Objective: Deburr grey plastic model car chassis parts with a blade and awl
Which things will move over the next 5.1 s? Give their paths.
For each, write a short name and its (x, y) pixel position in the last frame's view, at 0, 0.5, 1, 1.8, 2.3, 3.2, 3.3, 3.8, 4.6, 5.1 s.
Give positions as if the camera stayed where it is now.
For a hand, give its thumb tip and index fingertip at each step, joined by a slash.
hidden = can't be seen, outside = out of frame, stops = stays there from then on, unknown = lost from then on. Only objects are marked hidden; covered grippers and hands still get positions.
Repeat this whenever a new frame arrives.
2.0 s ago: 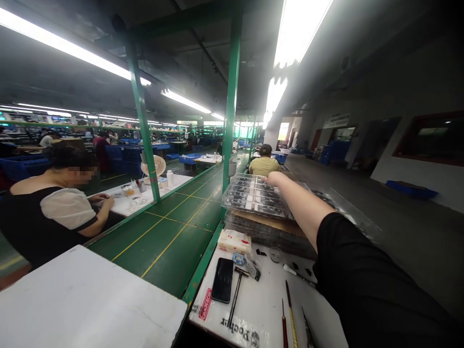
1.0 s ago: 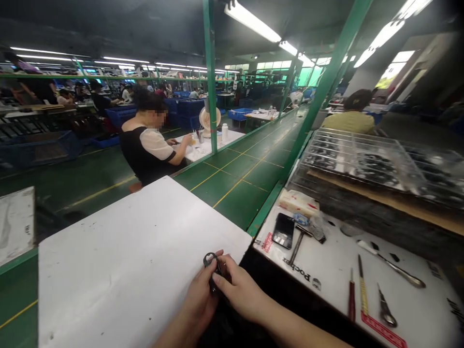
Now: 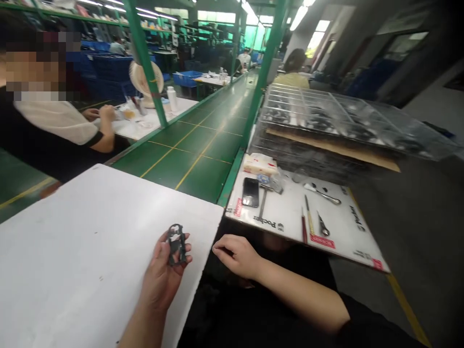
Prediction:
grey plastic model car chassis: (176, 246) (199, 252) (225, 286) (245, 296) (249, 301) (249, 303) (249, 304) (252, 305) (252, 307) (255, 308)
red-handled deburring blade: (303, 224) (303, 224) (305, 219) (274, 297) (269, 302) (269, 302) (270, 303) (274, 304) (272, 302) (281, 308)
left hand: (169, 240)/(172, 231) (205, 246)/(195, 247) (229, 275)/(223, 276) (245, 295)/(241, 284) (245, 301)/(242, 292) (244, 304)/(244, 305) (244, 303)/(245, 302) (249, 307)/(250, 278) (246, 301)/(257, 286) (252, 310)/(260, 283)
right hand: (215, 248)/(212, 252) (325, 226)/(319, 229) (306, 218)/(305, 227) (276, 304)/(269, 301) (275, 308)/(264, 299) (276, 308)/(264, 300) (276, 308)/(265, 300) (281, 309)/(267, 302) (277, 308)/(263, 303) (289, 318)/(272, 305)

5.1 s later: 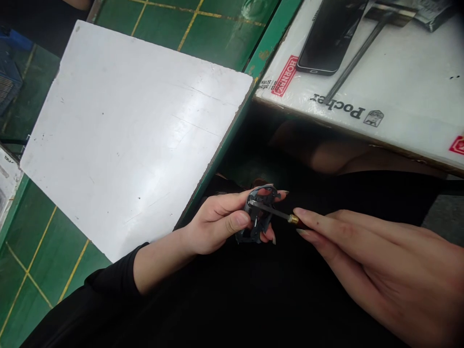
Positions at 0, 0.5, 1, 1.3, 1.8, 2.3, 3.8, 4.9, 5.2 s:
grey plastic model car chassis: (257, 215) (258, 213) (256, 207) (253, 205) (250, 201) (251, 204) (248, 199) stops
red-handled deburring blade: (302, 224) (300, 225) (293, 223) (291, 221) (284, 217) (288, 209) (283, 210) stops
left hand: (250, 216)/(278, 190) (251, 218)/(275, 187) (248, 216)/(269, 182) (247, 213)/(265, 179) (246, 212)/(255, 176) (243, 197)/(272, 183) (242, 204)/(257, 173) (240, 196)/(264, 176) (243, 204)/(258, 172)
right hand: (312, 237)/(288, 218) (321, 247)/(292, 221) (303, 231)/(283, 221) (296, 228)/(280, 216) (289, 224)/(274, 212) (293, 214)/(279, 205) (286, 215)/(272, 204) (286, 214)/(272, 203) (290, 216)/(274, 204)

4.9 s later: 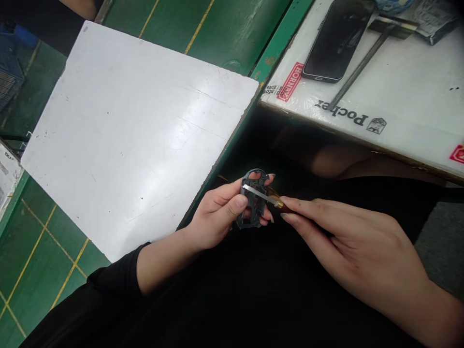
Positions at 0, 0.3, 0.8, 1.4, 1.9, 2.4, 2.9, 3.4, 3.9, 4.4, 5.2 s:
grey plastic model car chassis: (252, 199) (253, 198) (250, 194) (255, 201) (253, 198) (246, 190) (255, 205) (253, 200) (257, 201) (251, 196) (237, 185)
red-handled deburring blade: (288, 208) (288, 211) (283, 213) (292, 211) (288, 216) (279, 215) (293, 212) (288, 214) (292, 217) (284, 216) (280, 207)
left hand: (246, 197)/(269, 178) (249, 204)/(264, 174) (247, 205)/(253, 170) (249, 202)/(273, 182) (251, 210)/(258, 171) (245, 206)/(248, 168) (249, 203)/(272, 182) (246, 204)/(260, 173) (252, 213)/(264, 176) (251, 211)/(259, 171) (237, 199)/(230, 161)
right hand: (291, 215)/(276, 204) (294, 217)/(279, 206) (285, 220)/(273, 208) (297, 219)/(280, 208) (292, 225)/(276, 211) (282, 222)/(268, 210) (299, 218)/(282, 207) (294, 222)/(276, 207) (297, 226)/(280, 216) (288, 223)/(273, 211) (289, 213)/(271, 202)

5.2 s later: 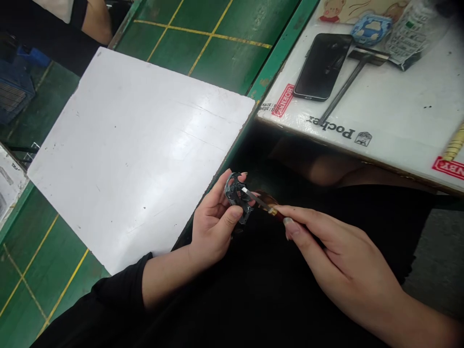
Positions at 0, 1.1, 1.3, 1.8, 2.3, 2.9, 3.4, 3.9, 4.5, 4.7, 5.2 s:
grey plastic model car chassis: (238, 196) (242, 206) (242, 208) (241, 208) (240, 209) (240, 210) (242, 211) (243, 212) (243, 218) stops
red-handled deburring blade: (280, 217) (271, 223) (273, 226) (273, 228) (269, 228) (273, 224) (276, 226) (277, 225) (282, 233) (282, 232) (281, 229)
left hand: (239, 210)/(230, 173) (253, 220)/(239, 192) (255, 222)/(241, 192) (254, 223)/(242, 193) (255, 225)/(237, 192) (254, 230)/(237, 195) (257, 232)/(242, 196) (257, 231)/(243, 195) (265, 239)/(246, 203) (261, 235)/(247, 202) (261, 234)/(246, 199)
right hand: (288, 223)/(271, 212) (281, 234)/(258, 217) (285, 236)/(261, 219) (284, 238)/(262, 223) (281, 237)/(257, 219) (285, 233)/(261, 220) (285, 234)/(264, 220) (285, 229)/(264, 219) (291, 243)/(271, 222) (290, 243)/(273, 219) (288, 240)/(270, 219)

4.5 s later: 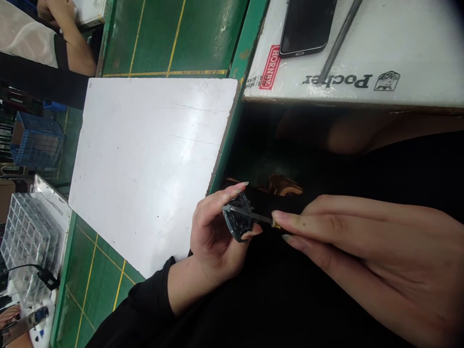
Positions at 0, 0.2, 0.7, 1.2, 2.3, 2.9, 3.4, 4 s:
right hand: (300, 235)/(267, 217) (299, 235)/(269, 213) (296, 232)/(268, 213) (295, 231)/(267, 219) (295, 235)/(265, 218) (298, 230)/(266, 209) (305, 233)/(275, 212) (302, 238)/(277, 217)

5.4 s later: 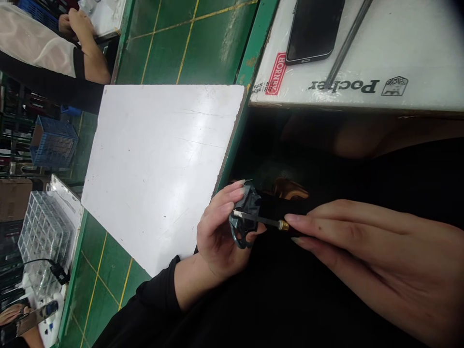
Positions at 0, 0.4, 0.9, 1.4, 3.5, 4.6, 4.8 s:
grey plastic model car chassis: (245, 216) (246, 217) (246, 218) (244, 217) (262, 217) (277, 215) (279, 219)
red-handled deburring blade: (293, 228) (294, 226) (294, 226) (292, 226) outside outside outside
left hand: (266, 231)/(233, 209) (269, 237)/(235, 209) (261, 239)/(236, 206) (265, 236)/(233, 209) (269, 204)/(264, 199) (284, 214)/(280, 194) (285, 219)/(280, 196)
right hand: (307, 237)/(284, 218) (310, 232)/(286, 218) (310, 231)/(282, 216) (307, 224)/(279, 215) outside (286, 198)/(295, 210) (283, 202)/(299, 212)

